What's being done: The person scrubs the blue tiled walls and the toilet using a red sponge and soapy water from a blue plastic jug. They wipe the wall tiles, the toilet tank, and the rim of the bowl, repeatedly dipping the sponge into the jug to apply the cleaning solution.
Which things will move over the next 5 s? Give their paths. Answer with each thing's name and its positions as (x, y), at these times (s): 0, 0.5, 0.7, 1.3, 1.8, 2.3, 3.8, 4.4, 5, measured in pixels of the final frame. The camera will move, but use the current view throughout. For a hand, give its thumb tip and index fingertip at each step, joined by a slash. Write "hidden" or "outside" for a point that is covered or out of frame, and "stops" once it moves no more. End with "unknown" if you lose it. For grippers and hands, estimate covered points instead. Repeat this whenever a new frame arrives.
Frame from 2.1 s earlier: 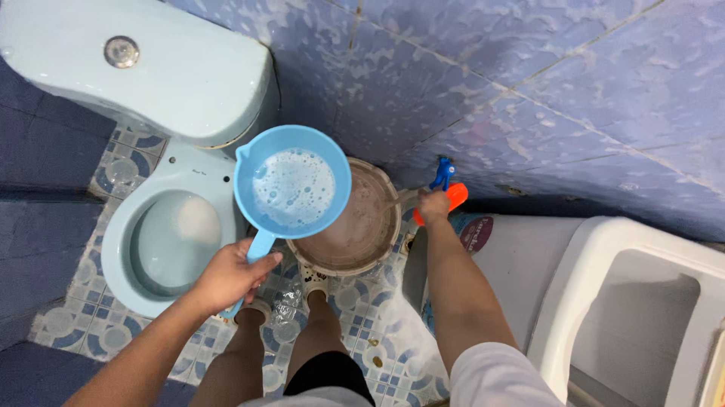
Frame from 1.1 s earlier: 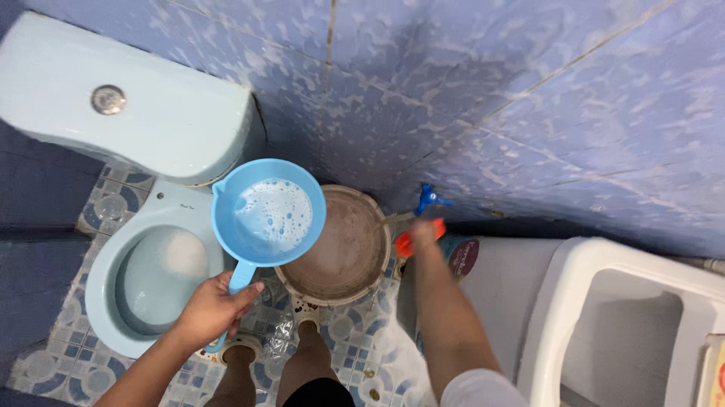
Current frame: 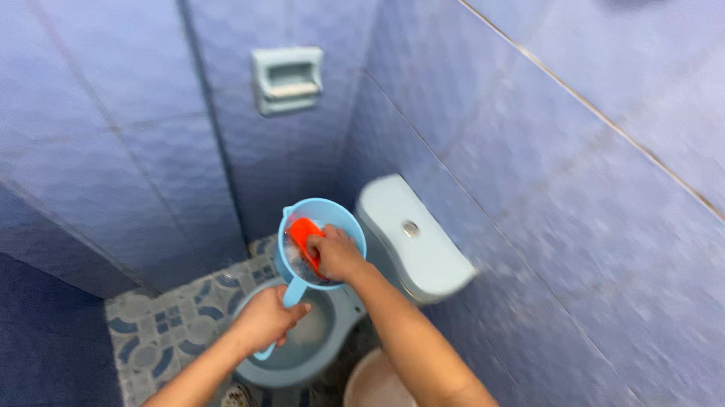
blue plastic jug: (319, 244) (247, 196) (199, 189) (119, 174) (131, 186) (70, 198) (55, 175) (72, 203) (31, 209)
red-orange scrub brush: (307, 241) (243, 199) (182, 159) outside outside outside (85, 115) (63, 142) (75, 79)
left hand: (310, 307)/(297, 316) (250, 254)/(242, 263) (219, 230)/(215, 243) (155, 215)/(155, 231) (159, 234)/(163, 240) (102, 242)/(106, 258) (92, 226)/(88, 238) (111, 248)/(110, 261) (76, 263)/(74, 277)
right hand: (318, 268)/(311, 256) (246, 225)/(246, 218) (199, 184)/(179, 171) outside outside outside (93, 140)/(65, 115) (107, 167)/(60, 161) (77, 75)/(80, 66)

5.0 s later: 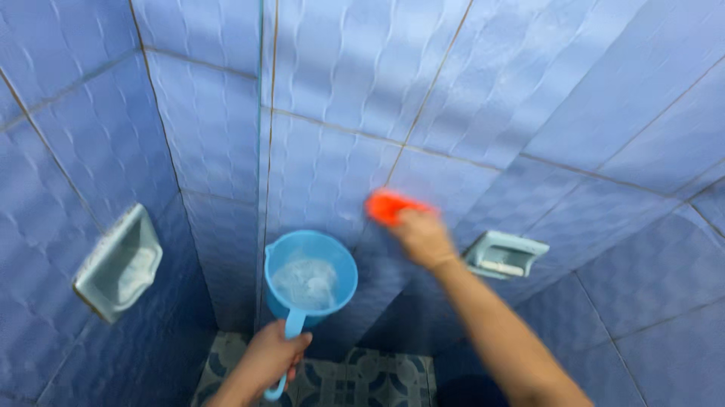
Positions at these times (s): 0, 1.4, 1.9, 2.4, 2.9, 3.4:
blue plastic jug: (309, 276) (265, 290) (283, 288) (366, 310) (375, 301) (373, 306)
red-orange scrub brush: (398, 210) (287, 115) (289, 244) (353, 309) (488, 156) (593, 126)
left hand: (308, 337)/(299, 347) (274, 336)/(269, 347) (289, 342)/(282, 350) (354, 367)/(346, 372) (364, 357)/(356, 361) (371, 361)/(360, 365)
right hand: (402, 210)/(407, 204) (291, 146)/(284, 120) (292, 263)/(275, 252) (349, 305)/(333, 286) (462, 195)/(460, 179) (566, 146)/(589, 131)

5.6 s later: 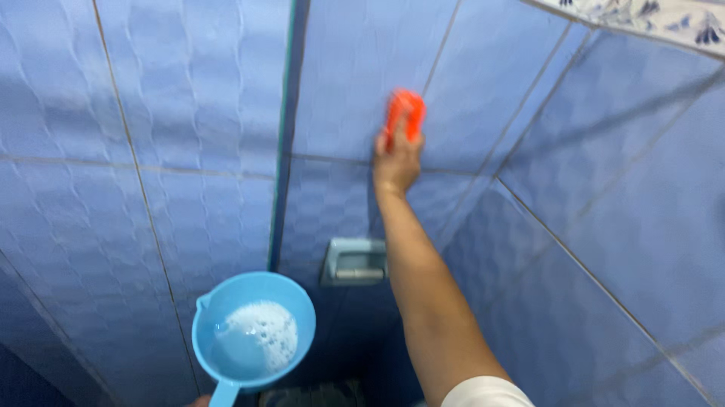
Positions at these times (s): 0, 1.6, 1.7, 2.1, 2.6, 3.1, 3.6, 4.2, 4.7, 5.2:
blue plastic jug: hidden (363, 387) (377, 392) (393, 403) (382, 396) (394, 401) (376, 398) outside outside (436, 391)
red-orange scrub brush: (403, 120) outside outside (547, 368) outside (439, 390) outside outside outside outside
right hand: (380, 131)/(400, 104) outside outside (539, 390)/(547, 394) outside (430, 403)/outside outside outside outside outside

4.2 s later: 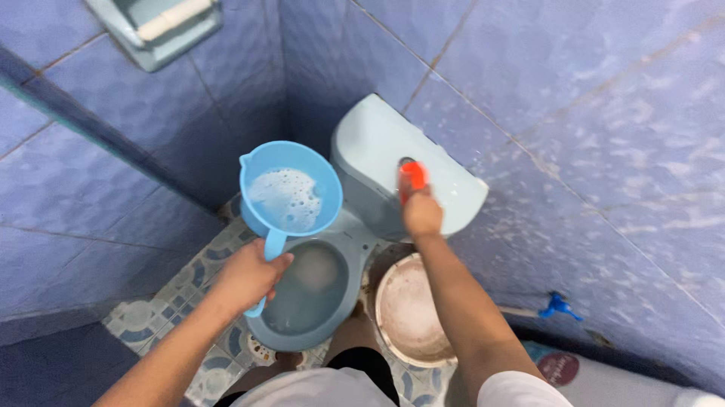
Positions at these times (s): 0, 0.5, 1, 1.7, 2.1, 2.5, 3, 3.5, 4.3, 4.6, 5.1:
blue plastic jug: (290, 191) (334, 150) (334, 111) (289, 170) (325, 185) (355, 180) (359, 183) (359, 175) (332, 173) (305, 169) (268, 173)
red-orange scrub brush: (412, 181) (401, 166) (367, 154) (448, 176) (439, 129) (426, 217) (465, 212) (443, 206) (408, 168) (397, 156) (394, 141)
left hand: (289, 256)/(277, 268) (342, 216)/(333, 210) (348, 171)/(346, 179) (310, 230)/(308, 237) (346, 242)/(341, 251) (370, 242)/(364, 249) (368, 246)/(359, 253) (368, 240)/(358, 254) (345, 232)/(337, 243) (322, 231)/(313, 248) (295, 228)/(289, 243)
right hand: (422, 190)/(422, 184) (395, 181)/(394, 164) (371, 147)/(375, 144) (441, 189)/(437, 169) (440, 150)/(437, 143) (434, 227)/(439, 225) (444, 219)/(454, 228) (439, 222)/(442, 211) (401, 189)/(403, 167) (396, 180)/(395, 163) (385, 160)/(392, 149)

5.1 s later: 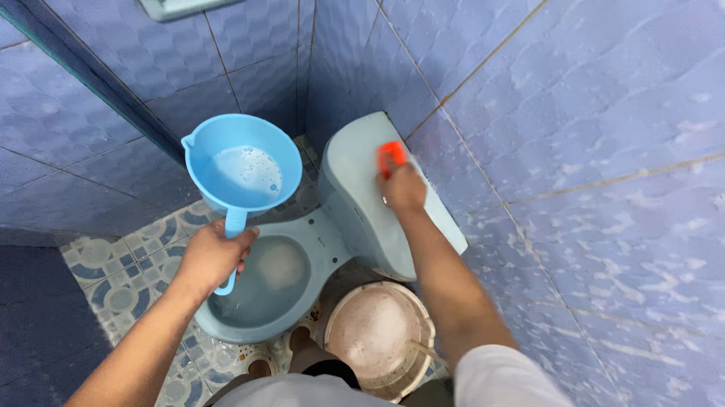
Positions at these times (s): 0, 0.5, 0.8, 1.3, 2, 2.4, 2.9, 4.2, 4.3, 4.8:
blue plastic jug: (242, 165) (249, 167) (251, 167) (267, 176) (270, 217) (267, 256) (275, 246) (248, 206) (234, 201) (226, 195)
red-orange scrub brush: (392, 159) (357, 153) (352, 145) (423, 197) (463, 252) (433, 261) (364, 268) (339, 239) (334, 229) (346, 201)
left hand: (257, 230)/(248, 243) (260, 230)/(251, 248) (262, 231)/(253, 248) (275, 239)/(262, 254) (272, 283)/(264, 290) (267, 319)/(258, 332) (282, 308)/(277, 298) (246, 244)/(241, 241) (239, 242)/(234, 240) (236, 239)/(222, 233)
right hand: (378, 177)/(388, 166) (362, 168)/(368, 162) (355, 164)/(359, 158) (399, 204)/(411, 195) (430, 254)/(438, 256) (416, 278)/(427, 253) (350, 288)/(355, 277) (332, 247)/(336, 242) (335, 244)/(339, 237) (340, 224)/(337, 215)

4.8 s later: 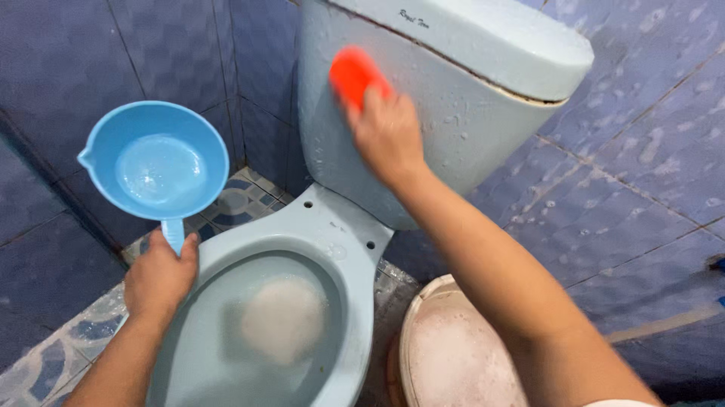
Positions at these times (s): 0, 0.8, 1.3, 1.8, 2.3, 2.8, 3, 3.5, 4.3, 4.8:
blue plastic jug: (157, 162) (167, 156) (173, 155) (177, 144) (178, 147) (207, 133) (207, 144) (204, 135) (200, 156) (170, 161)
red-orange scrub brush: (360, 83) (532, 103) (440, 126) (540, 166) (527, 151) (483, 208) (480, 210) (460, 195) (528, 169) (367, 136)
left hand: (194, 236)/(167, 240) (196, 233)/(170, 240) (198, 232)/(172, 239) (197, 223)/(168, 233) (190, 221)/(164, 234) (192, 213)/(183, 230) (191, 212)/(183, 232) (198, 201)/(191, 227) (220, 231)/(196, 238) (201, 231)/(179, 236)
right hand: (360, 134)/(351, 119) (471, 132)/(470, 129) (438, 146)/(435, 143) (538, 165)/(549, 153) (511, 163)/(548, 157) (489, 200)/(503, 194) (483, 205)/(498, 197) (448, 203)/(478, 202) (484, 181)/(513, 171) (360, 137)/(378, 114)

